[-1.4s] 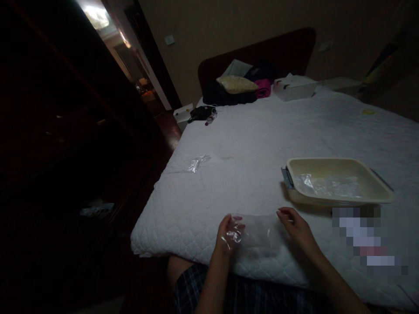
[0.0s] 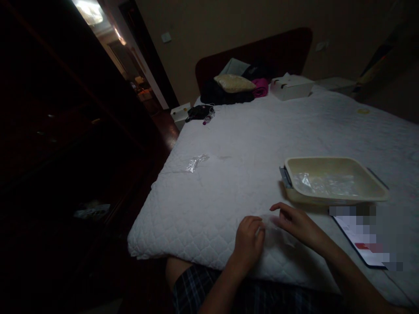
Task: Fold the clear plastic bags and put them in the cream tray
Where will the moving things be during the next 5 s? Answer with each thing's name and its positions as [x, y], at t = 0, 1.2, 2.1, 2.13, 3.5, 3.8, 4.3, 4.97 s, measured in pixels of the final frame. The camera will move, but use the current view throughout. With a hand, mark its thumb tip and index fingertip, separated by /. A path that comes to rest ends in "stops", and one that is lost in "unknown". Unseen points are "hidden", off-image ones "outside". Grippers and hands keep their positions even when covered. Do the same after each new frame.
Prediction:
clear plastic bag: [270, 229] [262, 239] [258, 223] [257, 220] [252, 208] [254, 214] [252, 211] [251, 209]
left hand: [264, 230]/[267, 226] [249, 224]/[255, 224] [240, 222]/[239, 219] [240, 222]/[238, 219] [235, 216]/[236, 207] [234, 217]/[237, 207] [225, 224]/[230, 218] [230, 222]/[231, 213]
right hand: [272, 218]/[270, 213] [255, 211]/[254, 211] [254, 194]/[255, 196] [254, 192]/[254, 194] [264, 223]/[260, 223] [266, 249]/[261, 250] [244, 231]/[237, 228] [238, 221]/[237, 221]

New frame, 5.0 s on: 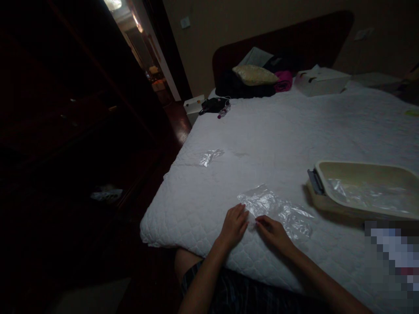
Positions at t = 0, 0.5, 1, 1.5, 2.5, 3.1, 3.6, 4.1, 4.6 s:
clear plastic bag: [273, 212] [270, 212] [269, 211] [271, 212] [268, 214] [263, 216] [259, 218] [262, 221] [263, 220]
left hand: [248, 223]/[249, 214] [246, 223]/[248, 222] [251, 215]/[248, 212] [264, 239]/[267, 234] [259, 239]/[263, 232] [259, 241]/[262, 233] [256, 241]/[258, 237] [262, 251]/[262, 245] [259, 248]/[261, 243]
right hand: [258, 224]/[255, 223] [259, 221]/[256, 221] [274, 228]/[268, 223] [279, 239]/[271, 234] [266, 227]/[266, 222] [262, 224]/[260, 217] [268, 222]/[268, 221] [278, 248]/[269, 246] [278, 251]/[269, 248]

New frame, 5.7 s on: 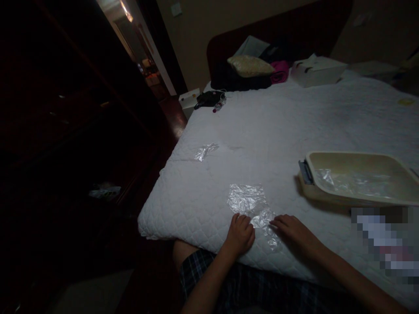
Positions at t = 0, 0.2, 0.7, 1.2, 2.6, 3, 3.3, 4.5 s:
clear plastic bag: [253, 208] [252, 207] [248, 201] [252, 202] [251, 204] [253, 206] [254, 211] [254, 214]
left hand: [254, 232]/[253, 229] [254, 233]/[255, 227] [253, 234]/[256, 223] [254, 223]/[253, 216] [232, 192]/[233, 190] [235, 194]/[236, 191] [233, 196]/[235, 195] [237, 210]/[236, 199]
right hand: [278, 228]/[269, 224] [274, 234]/[266, 231] [261, 216]/[260, 212] [279, 221]/[272, 216] [271, 201]/[270, 199] [270, 199]/[268, 198] [270, 201]/[269, 200] [270, 211]/[269, 206]

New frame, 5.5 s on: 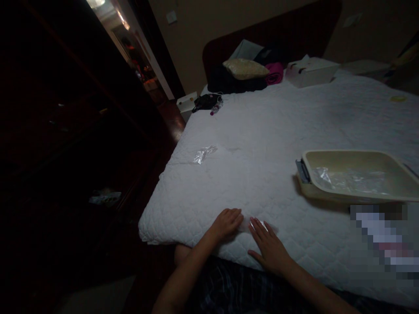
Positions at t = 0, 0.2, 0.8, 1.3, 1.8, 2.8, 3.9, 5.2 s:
clear plastic bag: [249, 224] [249, 226] [257, 215] [262, 228] [262, 223] [265, 210] [321, 217] hidden
left hand: [240, 228]/[244, 220] [239, 243]/[246, 230] [266, 249]/[258, 225] [255, 235]/[259, 230] [256, 229]/[259, 222] [258, 215]/[258, 203] [321, 219]/[304, 206] [231, 194]/[232, 198]
right hand: [250, 250]/[247, 226] [254, 251]/[249, 226] [272, 228]/[263, 217] [274, 232]/[263, 230] [272, 234]/[266, 225] [272, 223]/[264, 215] [330, 209]/[325, 209] [317, 160]/[321, 168]

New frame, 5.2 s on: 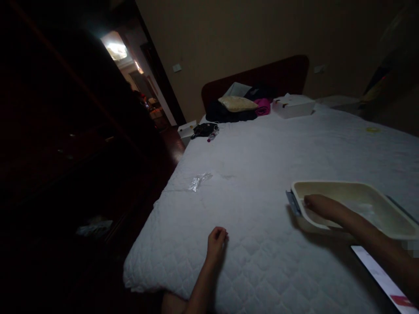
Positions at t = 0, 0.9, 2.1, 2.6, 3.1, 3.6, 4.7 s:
clear plastic bag: [199, 181] [204, 185] [261, 256] [261, 258] [284, 290] [280, 294] [256, 229]
left hand: [224, 227]/[226, 232] [204, 197]/[206, 196] [240, 252]/[241, 243] [262, 260]/[262, 256] [255, 255]/[256, 260] [249, 252]/[253, 259] [239, 255]/[239, 242]
right hand: [305, 192]/[309, 200] [242, 237]/[239, 226] [281, 243]/[279, 240] [267, 266]/[263, 255] [288, 252]/[289, 257] [287, 255]/[284, 253] [267, 242]/[261, 233]

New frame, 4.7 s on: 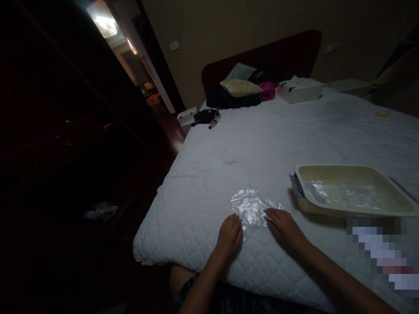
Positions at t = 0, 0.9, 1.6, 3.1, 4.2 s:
left hand: [242, 232]/[243, 221] [238, 238]/[242, 229] [250, 237]/[247, 221] [271, 243]/[267, 227] [262, 235]/[265, 229]
right hand: [269, 221]/[263, 213] [248, 220]/[246, 215] [295, 225]/[287, 217] [275, 215]/[276, 213] [279, 241]/[271, 234]

